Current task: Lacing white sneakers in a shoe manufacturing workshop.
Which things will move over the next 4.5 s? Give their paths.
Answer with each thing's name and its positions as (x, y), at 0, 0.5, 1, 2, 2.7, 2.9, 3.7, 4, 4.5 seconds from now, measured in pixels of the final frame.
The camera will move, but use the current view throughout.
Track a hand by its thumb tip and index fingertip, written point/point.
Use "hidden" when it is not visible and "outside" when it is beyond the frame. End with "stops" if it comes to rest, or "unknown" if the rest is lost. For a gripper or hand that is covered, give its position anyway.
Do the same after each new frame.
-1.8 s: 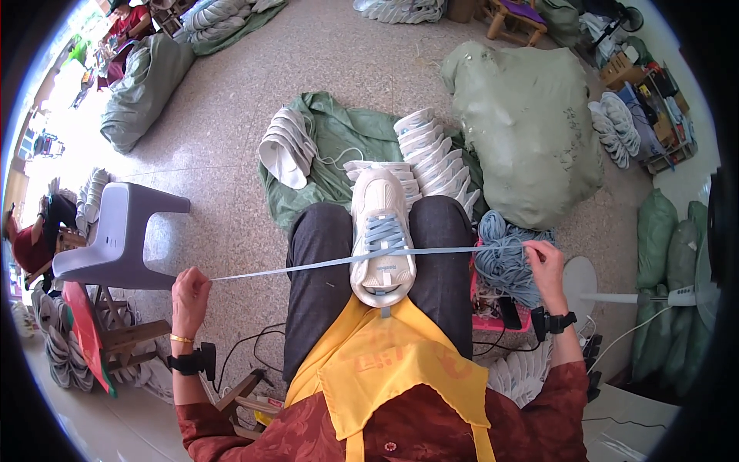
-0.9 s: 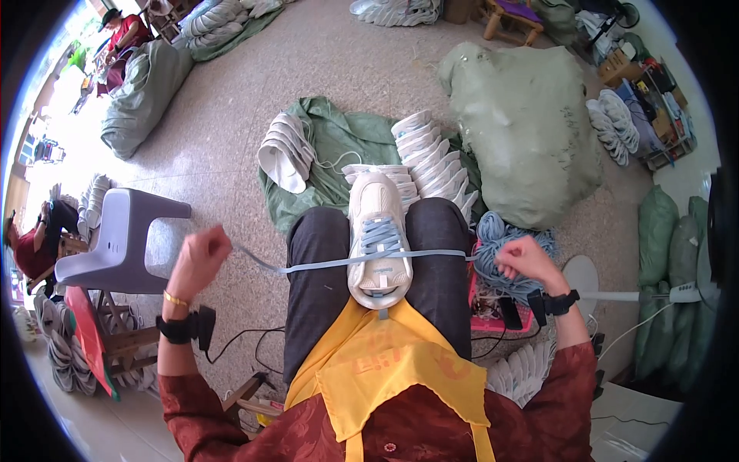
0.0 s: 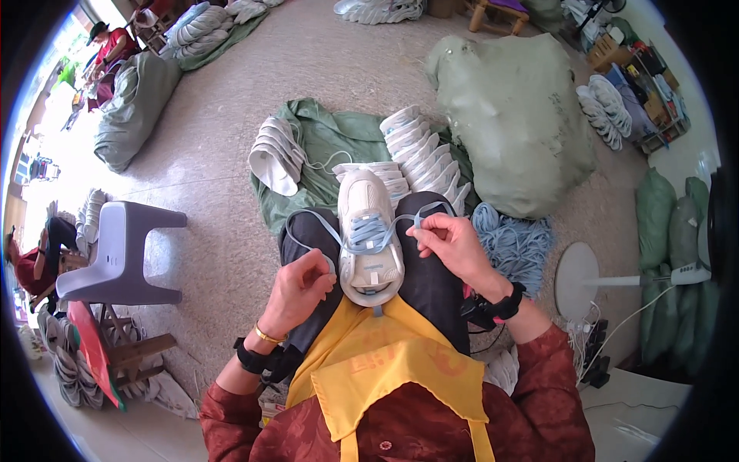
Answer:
left hand: (332, 280)/(323, 279) (332, 271)/(326, 270) (331, 266)/(323, 265) (341, 255)/(332, 256) (348, 255)/(338, 256) (349, 256)/(338, 257) (355, 271)/(344, 258) (352, 268)/(344, 258) (349, 267)/(345, 259)
right hand: (415, 231)/(408, 232) (402, 242)/(400, 238) (399, 239)/(398, 237) (400, 244)/(403, 241) (402, 242)/(401, 236) (402, 244)/(407, 240) (405, 253)/(403, 237) (405, 257)/(397, 241) (390, 260)/(390, 255)

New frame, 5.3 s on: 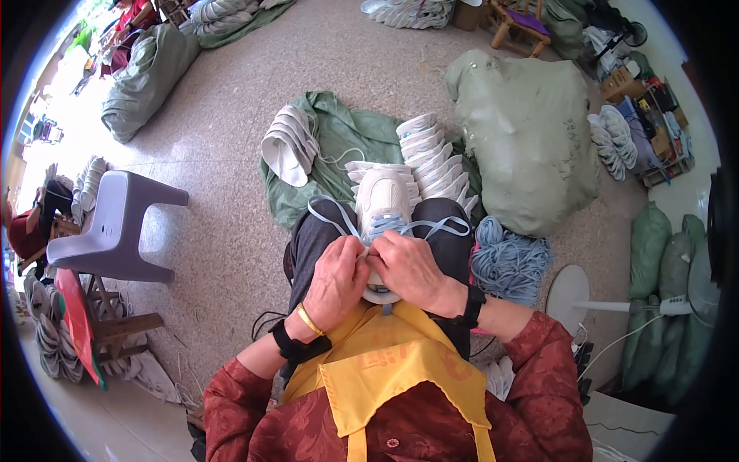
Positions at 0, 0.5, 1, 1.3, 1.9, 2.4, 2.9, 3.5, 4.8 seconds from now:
light blue shoelace: (387, 228) (387, 237) (390, 229) (387, 240) stops
left hand: (361, 259)/(360, 252) (362, 259)/(361, 249) (390, 269)/(391, 264) (339, 265)/(336, 274) (348, 265)/(346, 252) (365, 261)/(364, 253) (368, 251)/(362, 250) (370, 246)/(362, 251) (366, 263)/(356, 253)
right hand: (372, 258)/(379, 253) (417, 285)/(420, 282) (416, 271)/(417, 273) (462, 271)/(465, 278) (424, 269)/(426, 254) (405, 257)/(409, 253) (418, 249)/(412, 243) (423, 243)/(417, 241) (417, 240)/(416, 240)

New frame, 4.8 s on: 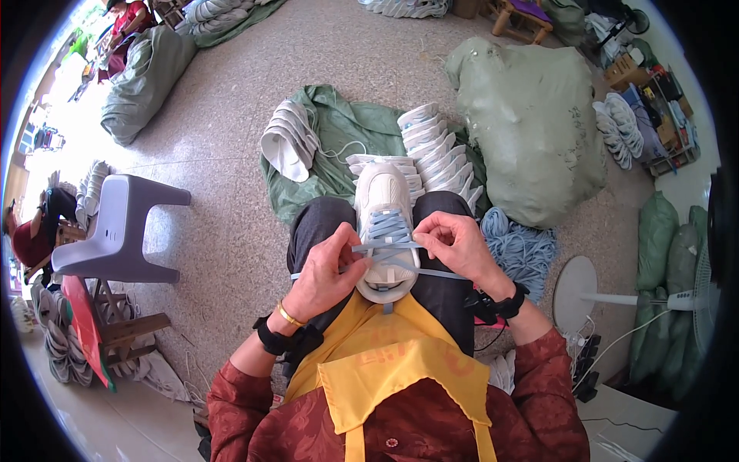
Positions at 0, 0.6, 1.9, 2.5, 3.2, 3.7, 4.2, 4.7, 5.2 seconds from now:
left hand: (365, 261)/(355, 251) (349, 269)/(339, 258) (302, 275)/(296, 274) (254, 284)/(249, 283) (306, 206)/(300, 209) (348, 254)/(339, 256) (347, 263)/(338, 262) (343, 266)/(337, 265) (341, 260)/(337, 259)
right hand: (417, 236)/(416, 236) (416, 231)/(416, 232) (489, 247)/(490, 240) (502, 249)/(501, 244) (471, 202)/(471, 212) (435, 242)/(436, 239) (420, 246)/(422, 241) (418, 245)/(423, 243) (413, 248)/(419, 244)

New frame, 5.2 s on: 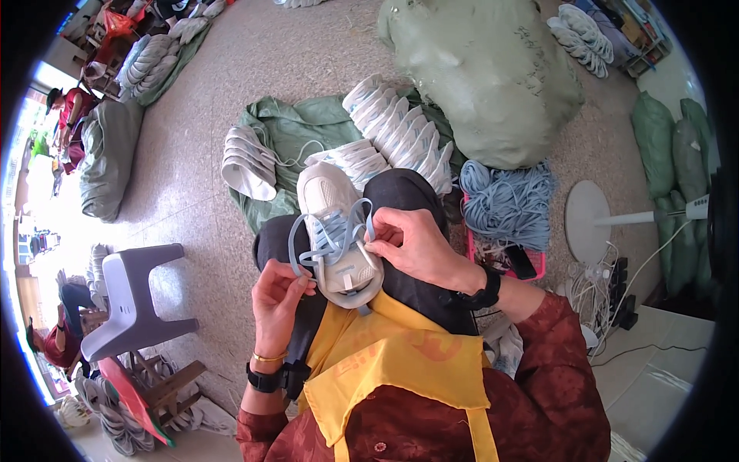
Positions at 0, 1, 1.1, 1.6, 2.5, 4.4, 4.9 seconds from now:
left hand: (303, 277)/(298, 278) (316, 267)/(311, 267) (319, 267)/(313, 266) (321, 270)/(314, 269) (324, 268)/(316, 266) (326, 280)/(318, 271) (324, 279)/(319, 271)
right hand: (371, 243)/(376, 237) (383, 237)/(384, 233) (384, 235)/(386, 231) (392, 236)/(399, 227) (387, 251)/(377, 245) (361, 281)/(366, 279) (388, 313)/(393, 308)

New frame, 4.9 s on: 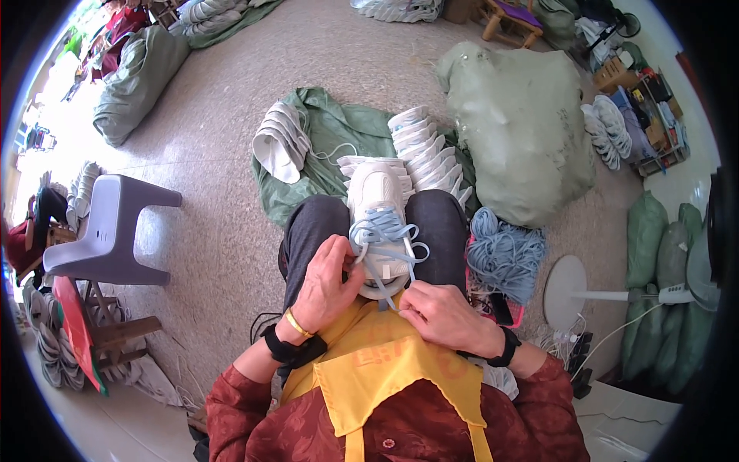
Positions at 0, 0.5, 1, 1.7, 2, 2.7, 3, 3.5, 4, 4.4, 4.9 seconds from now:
white sneaker uppers with blue laces: (379, 230) (380, 231) (378, 231) (379, 230) (379, 230) (379, 230) (379, 231) (375, 232) (353, 230) (367, 228) (372, 220)
light blue shoelace: (381, 234) (382, 235) (381, 234) (381, 235) (382, 235) (382, 235) (382, 236) (369, 222) (309, 216) (319, 216) (369, 202)
left hand: (353, 265)/(352, 256) (356, 266)/(351, 256) (352, 254)/(349, 252) (351, 253)/(346, 252) (353, 252)/(346, 253) (350, 253)/(345, 255) (348, 261)/(341, 260) (373, 305)/(366, 288) (324, 281)/(309, 271) (344, 288)/(330, 275) (355, 266)/(350, 250)
right hand: (405, 311)/(410, 308) (423, 276)/(426, 266) (431, 255)/(434, 244) (426, 262)/(426, 255) (423, 242)/(422, 236) (412, 246)/(420, 232) (407, 257)/(417, 239) (395, 235)/(403, 221) (400, 275)/(397, 260) (399, 271)/(393, 262) (413, 250)/(413, 247)

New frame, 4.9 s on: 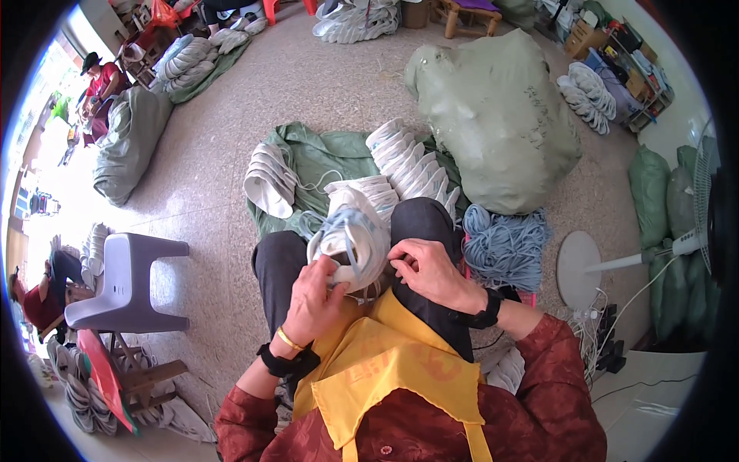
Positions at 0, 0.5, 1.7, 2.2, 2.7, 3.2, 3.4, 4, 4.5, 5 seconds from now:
white sneaker uppers with blue laces: (351, 240) (344, 249) (301, 216) (315, 134) (346, 140) (351, 176) (348, 181) (352, 184) (348, 180) (335, 157)
light blue shoelace: (345, 224) (317, 230) (264, 202) (276, 134) (330, 161) hidden hidden hidden hidden hidden
stack of unlaced white sneaker uppers: (270, 179) (270, 179) (270, 179) (270, 179) (270, 179) (270, 179) (270, 179) (269, 179) (262, 181) (241, 164)
left hand: (343, 285)/(334, 271) (333, 281)/(313, 272) (288, 256)/(267, 247) (309, 197)/(294, 178) (276, 231)/(269, 229) (290, 237)/(284, 237) (292, 238)/(286, 239) (279, 176)/(260, 191) (259, 179)/(252, 181) (238, 187)/(232, 179)
right hand: (395, 261)/(395, 258) (383, 263)/(381, 248) (345, 213)/(338, 205) (324, 144)/(322, 133) (356, 161)/(356, 147) (371, 186)/(358, 181) (371, 186)/(358, 183) (373, 189)/(362, 188) (371, 189)/(358, 185) (350, 158)/(338, 141)

